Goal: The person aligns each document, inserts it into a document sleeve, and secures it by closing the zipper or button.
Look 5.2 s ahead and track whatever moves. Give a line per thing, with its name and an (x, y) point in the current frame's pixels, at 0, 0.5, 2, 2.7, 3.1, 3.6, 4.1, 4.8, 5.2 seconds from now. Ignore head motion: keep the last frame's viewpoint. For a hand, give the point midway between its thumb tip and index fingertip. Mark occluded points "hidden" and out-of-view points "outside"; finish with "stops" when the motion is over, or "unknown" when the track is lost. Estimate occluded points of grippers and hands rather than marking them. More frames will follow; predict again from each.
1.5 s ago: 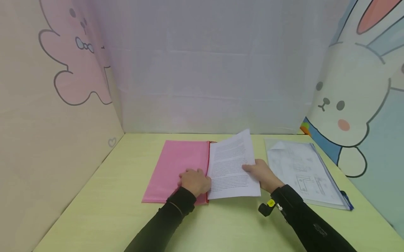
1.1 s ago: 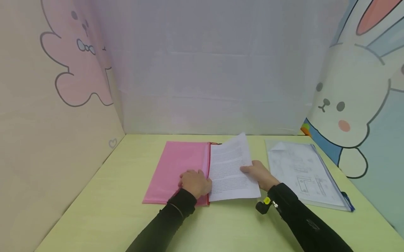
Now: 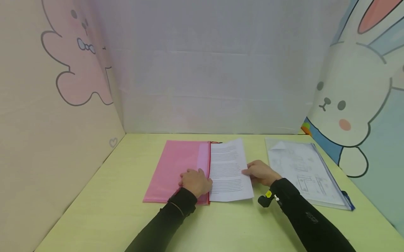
white printed text document: (223, 170) (222, 170) (212, 171) (206, 170) (203, 170) (203, 170) (198, 169) stops
right hand: (240, 173) (243, 174) (234, 175) (228, 174) (225, 175) (225, 175) (220, 175) stops

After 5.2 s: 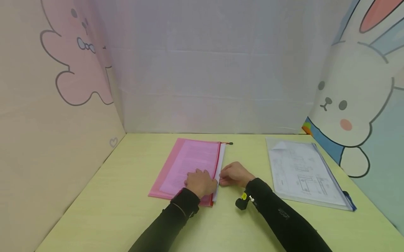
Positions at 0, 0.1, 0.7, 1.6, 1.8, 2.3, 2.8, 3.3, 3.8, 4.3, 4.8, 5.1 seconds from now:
pink zippered document sleeve: (190, 169) (190, 169) (190, 168) (195, 170) (201, 170) (203, 170) stops
white printed text document: (196, 169) (195, 169) (190, 168) (194, 169) (200, 169) (203, 169) stops
left hand: (209, 177) (209, 177) (210, 176) (209, 188) (209, 193) (208, 189) (210, 187) (206, 186) (205, 184) (207, 184) stops
right hand: (218, 175) (217, 175) (213, 175) (236, 163) (243, 163) (252, 167) (254, 165) (253, 167) (251, 169) (242, 176) stops

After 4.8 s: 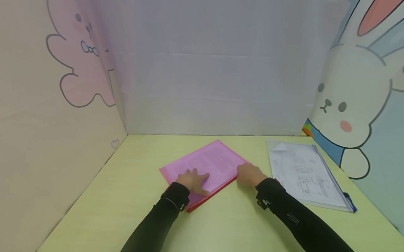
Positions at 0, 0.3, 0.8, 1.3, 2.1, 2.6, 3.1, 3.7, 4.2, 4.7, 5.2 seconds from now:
white printed text document: (205, 169) (205, 169) (205, 169) (205, 169) (205, 169) (205, 169) (205, 169) (199, 168) stops
right hand: (240, 177) (240, 176) (231, 184) (228, 187) (220, 193) (213, 199) (210, 199) (227, 187) (226, 183) (226, 185) (229, 193)

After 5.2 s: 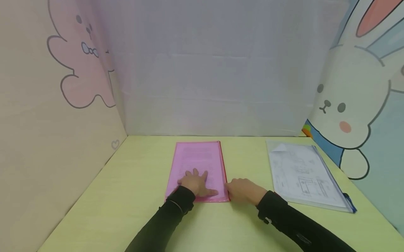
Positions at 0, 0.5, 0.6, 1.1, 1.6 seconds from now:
right hand: (229, 194) (231, 200) stops

